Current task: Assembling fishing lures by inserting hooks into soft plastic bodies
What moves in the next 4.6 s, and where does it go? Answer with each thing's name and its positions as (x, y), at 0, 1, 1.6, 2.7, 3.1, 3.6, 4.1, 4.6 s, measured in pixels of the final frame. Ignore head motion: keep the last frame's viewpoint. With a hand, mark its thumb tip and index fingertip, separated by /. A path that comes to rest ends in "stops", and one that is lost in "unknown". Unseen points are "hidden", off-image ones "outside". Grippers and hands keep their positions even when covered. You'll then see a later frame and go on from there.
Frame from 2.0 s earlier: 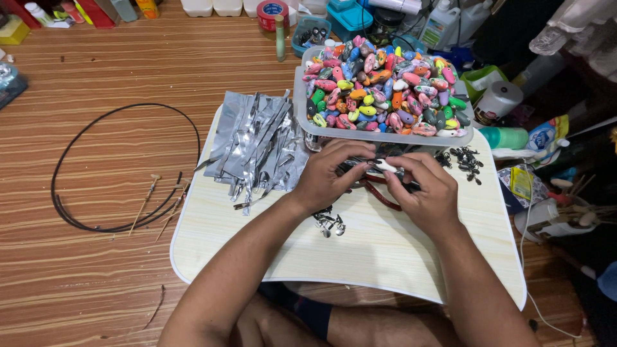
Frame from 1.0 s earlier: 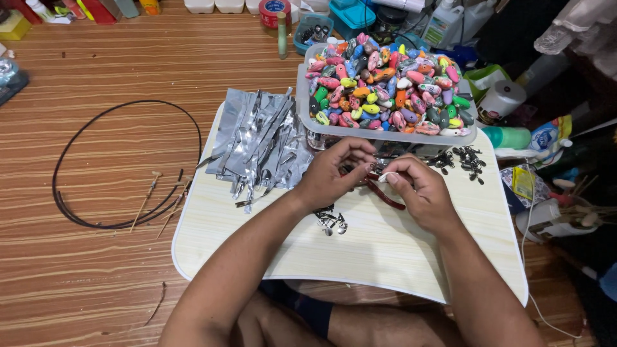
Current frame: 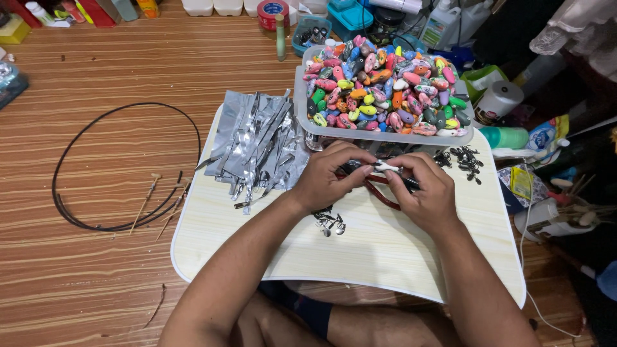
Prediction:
white soft plastic lure body: (385, 167) (371, 166) (380, 173) (385, 167) (380, 173) (382, 182) (383, 178) (383, 177)
left hand: (369, 170)/(373, 160) (367, 159)/(372, 162) (372, 171)/(379, 164) (375, 175)/(376, 167) (375, 170)/(383, 164) (377, 176)/(380, 172) (379, 174)/(381, 170) (381, 174)/(383, 168)

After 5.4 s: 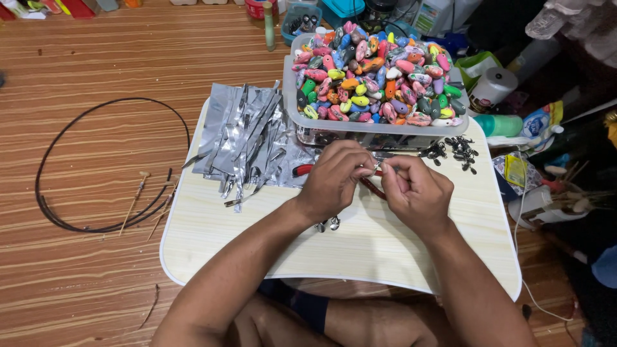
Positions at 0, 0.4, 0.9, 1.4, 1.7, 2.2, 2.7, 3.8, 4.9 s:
white soft plastic lure body: (375, 169) (368, 179) hidden hidden hidden (351, 144) (363, 160) (362, 160) (365, 169)
left hand: (372, 169)/(372, 168) (373, 172)/(375, 171) (369, 169)/(373, 171) (370, 170)/(370, 162) (367, 173)/(358, 162) (346, 139)/(334, 133) (361, 155)/(347, 144) (363, 157)/(360, 139) (360, 162)/(364, 164)
right hand: (387, 163)/(386, 162) (384, 165)/(382, 162) (382, 163)/(380, 160) (388, 157)/(391, 154) (377, 169)/(373, 165) (361, 206)/(363, 201) (373, 170)/(371, 166) (379, 170)/(377, 161) (377, 174)/(378, 162)

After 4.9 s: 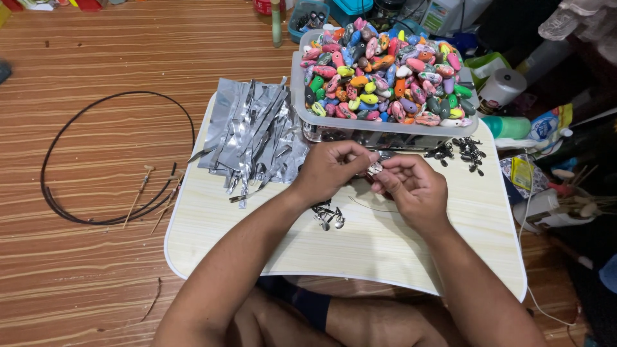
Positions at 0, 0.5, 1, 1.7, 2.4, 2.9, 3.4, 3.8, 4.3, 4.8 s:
red-handled needle-nose pliers: (381, 178) (381, 178) (381, 178) (381, 178) (381, 178) (381, 178) (381, 178) (383, 179) (386, 179) (421, 190)
left hand: (370, 160)/(373, 162) (374, 167)/(380, 153) (375, 168)/(384, 155) (376, 170)/(382, 156) (374, 169)/(384, 149) (372, 162)/(383, 150) (371, 161)/(383, 151) (377, 180)/(381, 146) (377, 178)/(379, 132) (372, 178)/(379, 150)
right hand: (386, 173)/(388, 161) (391, 173)/(393, 157) (392, 172)/(396, 158) (388, 175)/(394, 158) (382, 179)/(395, 162) (379, 179)/(395, 172) (376, 181)/(395, 168) (386, 200)/(388, 175) (381, 200)/(385, 170) (439, 198)/(425, 194)

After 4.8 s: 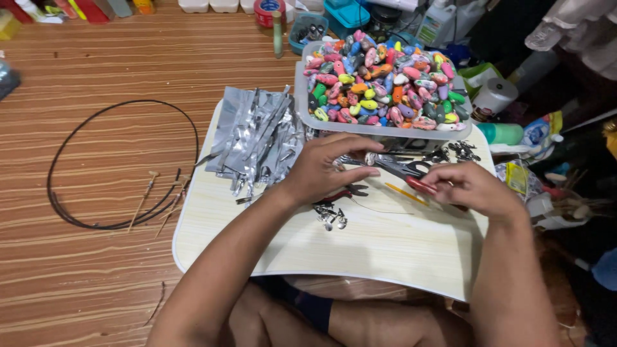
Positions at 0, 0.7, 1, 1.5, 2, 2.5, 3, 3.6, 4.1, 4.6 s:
white soft plastic lure body: (370, 159) (349, 161) (349, 168) (350, 170) (350, 167) (351, 167) (357, 167) (365, 175) (351, 166) (353, 171)
red-handled needle-nose pliers: (421, 186) (400, 185) (400, 179) (395, 183) (394, 185) (393, 187) (393, 190) (395, 197) (399, 185) (399, 185)
left hand: (374, 176)/(380, 149) (351, 180)/(351, 140) (352, 178)/(358, 155) (351, 180)/(357, 161) (351, 179)/(359, 163) (354, 184)/(362, 167) (356, 185)/(361, 148) (364, 189)/(369, 154) (355, 177)/(359, 157) (356, 183)/(361, 164)
right hand: (439, 197)/(424, 194) (399, 194)/(392, 180) (400, 189)/(394, 178) (398, 193)/(391, 180) (399, 193)/(390, 181) (397, 196)/(389, 183) (394, 198)/(392, 196) (394, 207)/(406, 216) (405, 193)/(395, 181) (405, 194)/(395, 180)

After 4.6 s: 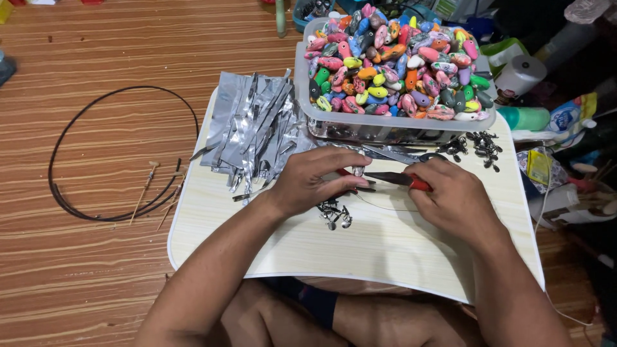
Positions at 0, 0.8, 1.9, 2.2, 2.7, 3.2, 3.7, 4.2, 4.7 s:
white soft plastic lure body: (359, 170) (365, 180) (372, 199) (367, 182) (364, 177) (363, 177) (369, 186) (348, 144) (355, 157)
red-handled needle-nose pliers: (411, 181) (407, 190) (410, 200) (412, 189) (412, 185) (412, 188) (413, 196) (415, 174) (406, 180)
left hand: (362, 183)/(367, 162) (366, 195)/(373, 173) (377, 216)/(387, 197) (372, 195)/(378, 177) (370, 190)/(378, 170) (367, 189)/(376, 169) (373, 200)/(380, 182) (352, 157)/(357, 132) (361, 169)/(364, 149)
right hand: (417, 191)/(406, 176) (411, 200)/(395, 190) (394, 211)/(398, 210) (411, 196)/(399, 187) (413, 192)/(402, 182) (410, 196)/(407, 193) (411, 202)/(424, 209) (421, 184)/(430, 173) (411, 197)/(421, 180)

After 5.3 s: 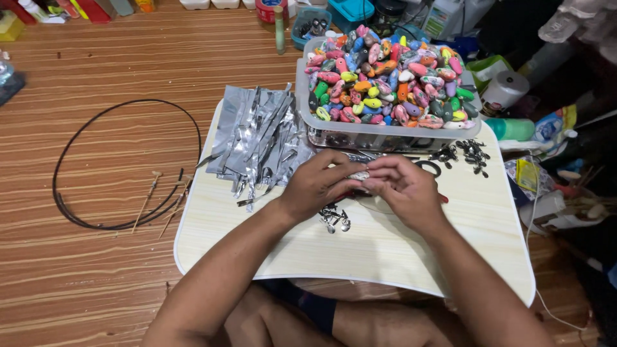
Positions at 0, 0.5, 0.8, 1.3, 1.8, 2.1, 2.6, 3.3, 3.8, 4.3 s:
right hand: (369, 183)/(372, 162) (376, 180)/(377, 165) (376, 182)/(381, 165) (374, 187)/(379, 170) (376, 188)/(383, 172) (378, 187)/(383, 171) (368, 184)/(371, 170) (371, 182)/(375, 166) (368, 189)/(373, 167) (364, 193)/(370, 167)

